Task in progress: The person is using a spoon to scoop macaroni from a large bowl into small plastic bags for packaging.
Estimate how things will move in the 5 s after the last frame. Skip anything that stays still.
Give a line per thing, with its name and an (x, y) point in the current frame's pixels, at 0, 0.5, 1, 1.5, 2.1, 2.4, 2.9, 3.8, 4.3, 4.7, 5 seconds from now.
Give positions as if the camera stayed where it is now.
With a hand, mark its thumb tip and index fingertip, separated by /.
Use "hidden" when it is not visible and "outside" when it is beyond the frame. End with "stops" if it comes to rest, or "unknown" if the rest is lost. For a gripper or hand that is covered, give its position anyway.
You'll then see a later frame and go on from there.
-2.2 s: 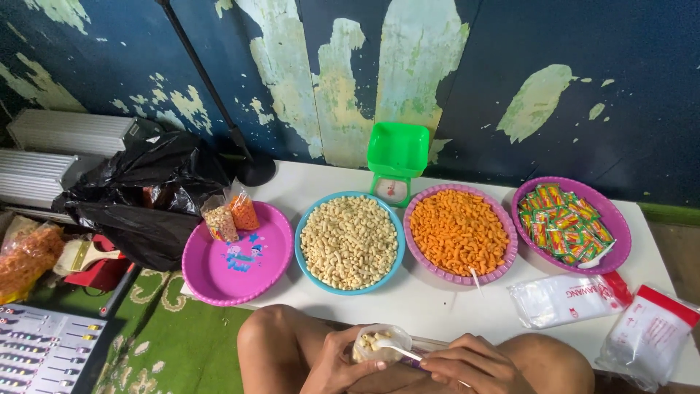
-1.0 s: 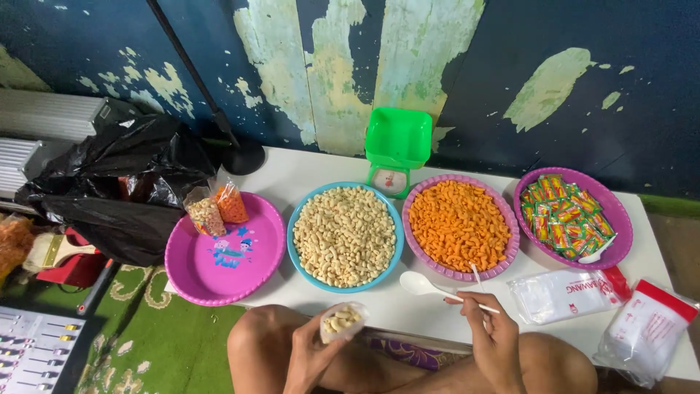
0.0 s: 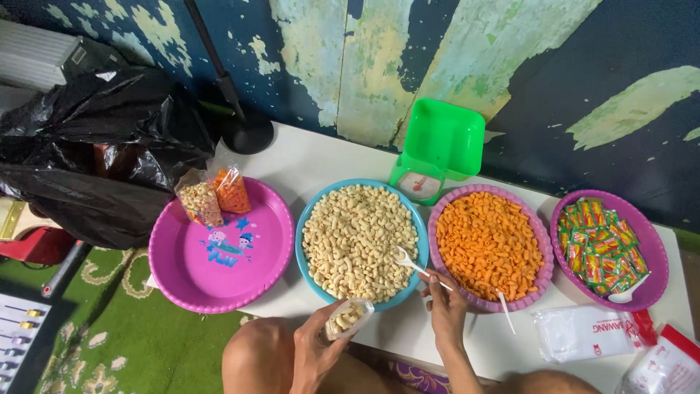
small clear bag of pale macaroni: (348, 318) (350, 318) (350, 319) (379, 341) (396, 391) outside outside outside outside outside outside
white plastic spoon: (420, 269) (427, 279) (426, 280) (432, 319) outside outside outside outside outside outside outside
left hand: (353, 328)/(344, 303) (356, 331)/(346, 305) (356, 332)/(345, 305) (387, 360)/(383, 326) outside/(408, 371) outside/(416, 391) outside outside outside outside outside
right hand: (431, 279)/(426, 271) (439, 290)/(436, 282) (443, 292)/(438, 284) (462, 329)/(450, 321) outside outside outside outside outside outside outside

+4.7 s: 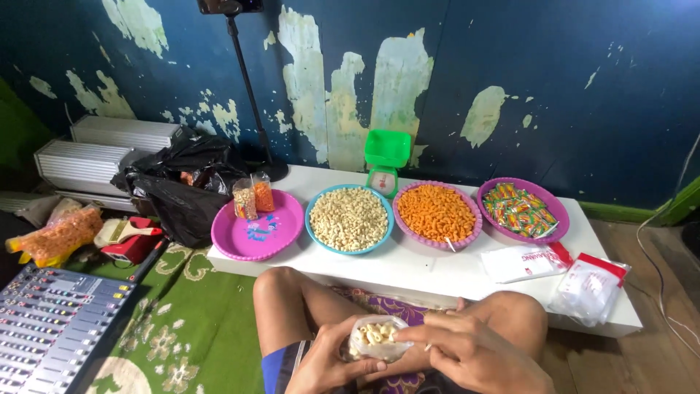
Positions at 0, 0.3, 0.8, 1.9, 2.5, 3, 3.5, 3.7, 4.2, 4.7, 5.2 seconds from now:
small clear bag of pale macaroni: (378, 338) (395, 337) (420, 306) (355, 263) (331, 255) (321, 278) (312, 253) (315, 263) (315, 290) (350, 261) (403, 243)
white plastic spoon: (431, 346) (464, 322) (464, 310) hidden hidden (403, 288) (379, 281) (382, 288) (386, 308) (430, 296) (434, 274)
blue bowl of pale macaroni: (349, 219) (349, 219) (349, 219) (349, 219) (349, 219) (349, 219) (351, 225) (353, 234) (353, 258) (338, 256) (338, 256)
left hand: (387, 365)/(389, 321) (403, 362)/(404, 321) (435, 324)/(430, 291) (356, 275)/(360, 260) (346, 272)/(334, 245) (335, 283)/(320, 272) (324, 257)/(314, 247) (326, 266)/(317, 256) (324, 300)/(313, 287) (363, 266)/(353, 252) (416, 250)/(407, 235)
right hand: (429, 348)/(400, 335) (439, 342)/(424, 341) (457, 320)/(435, 307) (365, 286)/(359, 257) (413, 239)/(411, 239) (382, 256)/(378, 267) (368, 252)/(369, 258) (370, 260)/(370, 264) (371, 284)/(369, 290) (426, 265)/(421, 269) (440, 244)/(437, 251)

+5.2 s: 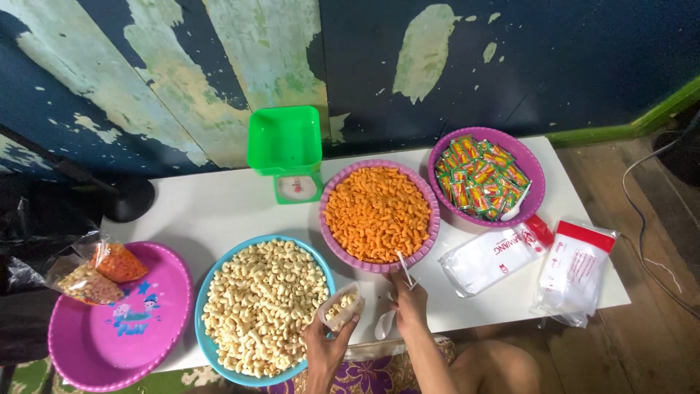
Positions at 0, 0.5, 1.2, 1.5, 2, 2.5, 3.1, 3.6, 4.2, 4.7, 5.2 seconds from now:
small clear bag of pale macaroni: (341, 306) (331, 327) (330, 346) (322, 360) (326, 384) (412, 294) (403, 201) (391, 214) (388, 217) (408, 245) (441, 261)
white plastic spoon: (393, 312) (407, 355) (425, 391) outside outside (501, 324) (498, 252) (489, 254) (488, 250) (500, 292) (534, 316)
pink bowl of orange macaroni: (380, 214) (390, 250) (403, 281) (405, 285) (404, 275) stops
purple bowl of seasoning sachets: (486, 176) (486, 176) (486, 176) (486, 176) (486, 176) (486, 176) (488, 173) (456, 178) (450, 176) stops
left hand: (361, 315)/(345, 290) (349, 343)/(332, 318) (347, 361)/(333, 336) (340, 376)/(325, 350) outside/(332, 367) (430, 311)/(419, 280) (419, 211)/(405, 200) (404, 223)/(392, 209) (401, 228)/(387, 215) (422, 262)/(412, 251) (456, 275)/(441, 266)
right hand: (393, 267)/(391, 272) (403, 312)/(407, 308) (421, 347)/(425, 349) (422, 352)/(423, 348) (442, 393)/(429, 380) (503, 278)/(495, 274) (499, 215)/(520, 210) (475, 220)/(497, 209) (469, 216)/(490, 206) (478, 256)/(471, 247) (480, 260)/(510, 249)

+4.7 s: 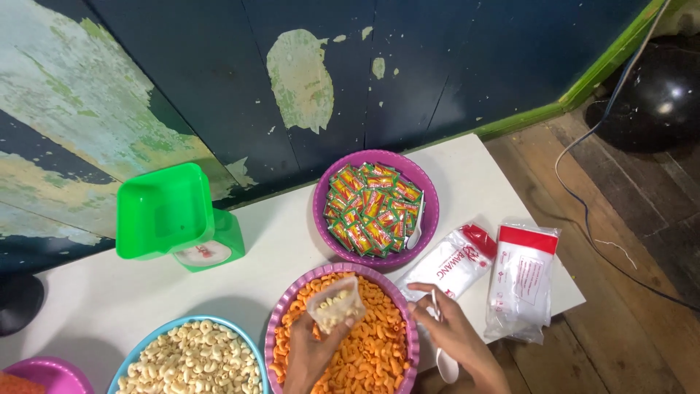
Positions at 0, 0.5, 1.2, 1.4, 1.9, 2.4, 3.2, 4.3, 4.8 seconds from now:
small clear bag of pale macaroni: (336, 305) (372, 320) (451, 280) (446, 273) (443, 284) (446, 288) (342, 327) (144, 259) (172, 282)
white plastic spoon: (442, 345) (486, 356) (585, 357) (561, 347) (553, 348) (509, 334) (429, 308) hidden hidden
pack of plastic bags with red top band: (522, 280) (522, 280) (521, 281) (514, 280) (507, 287) (503, 293) (495, 269) stops
green kitchen scale: (175, 219) (175, 219) (175, 219) (175, 219) (175, 219) (175, 219) (175, 219) (191, 216) (222, 242)
left hand: (352, 324)/(342, 310) (389, 337)/(375, 323) (467, 294)/(448, 274) (460, 288)/(438, 266) (455, 298)/(430, 278) (460, 301)/(433, 279) (358, 339)/(345, 319) (157, 263)/(146, 253) (188, 289)/(177, 274)
right hand: (412, 306)/(407, 291) (419, 303)/(453, 277) (544, 306)/(557, 284) (515, 304)/(524, 278) (502, 316)/(507, 284) (548, 315)/(546, 298) (426, 309)/(418, 293) (199, 260)/(212, 237) (232, 279)/(247, 248)

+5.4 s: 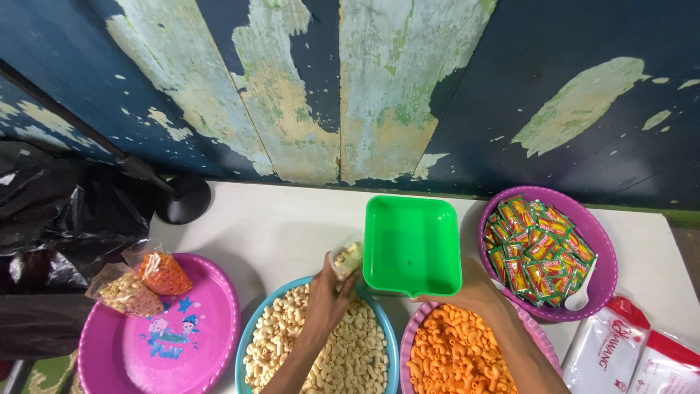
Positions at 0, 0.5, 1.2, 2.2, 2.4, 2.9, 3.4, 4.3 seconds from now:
small clear bag of pale macaroni: (347, 259) (241, 345) outside (136, 376) (141, 366) outside outside (165, 378)
white plastic spoon: hidden hidden (249, 282) (255, 258) (260, 253) (247, 258) (229, 279) (271, 331)
pink cartoon basin with two filled bags: (160, 331) (160, 331) (156, 343) (165, 310) (172, 302) (173, 320) (160, 353) (156, 355)
left hand: (359, 273)/(348, 253) (264, 350)/(242, 323) outside (153, 382)/(144, 373) (156, 371)/(154, 363) outside outside (187, 389)/(167, 363)
right hand: (410, 292)/(432, 286) (406, 358)/(407, 349) (236, 292)/(247, 273) (243, 271)/(254, 254) (248, 265)/(258, 250) (238, 268)/(243, 250) (221, 289)/(223, 271) (244, 288)/(243, 302)

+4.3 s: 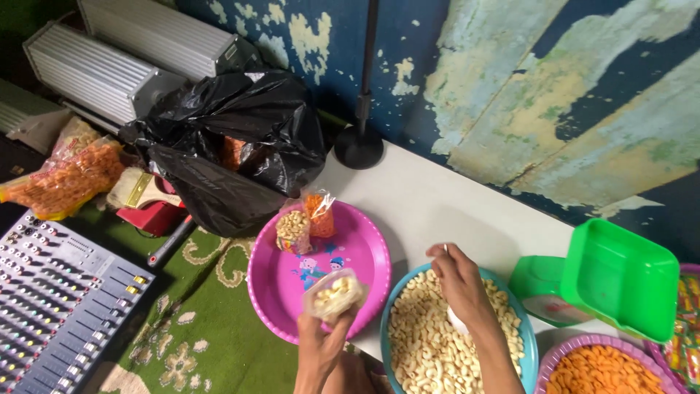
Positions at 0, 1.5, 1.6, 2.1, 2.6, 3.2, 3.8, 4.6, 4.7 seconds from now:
small clear bag of pale macaroni: (335, 295) outside outside outside outside outside outside outside outside
white plastic spoon: (453, 298) outside outside outside outside outside outside outside outside
left hand: (352, 313)/(336, 283) outside outside outside outside outside outside outside outside
right hand: (437, 250)/(429, 262) outside outside outside outside outside outside outside outside

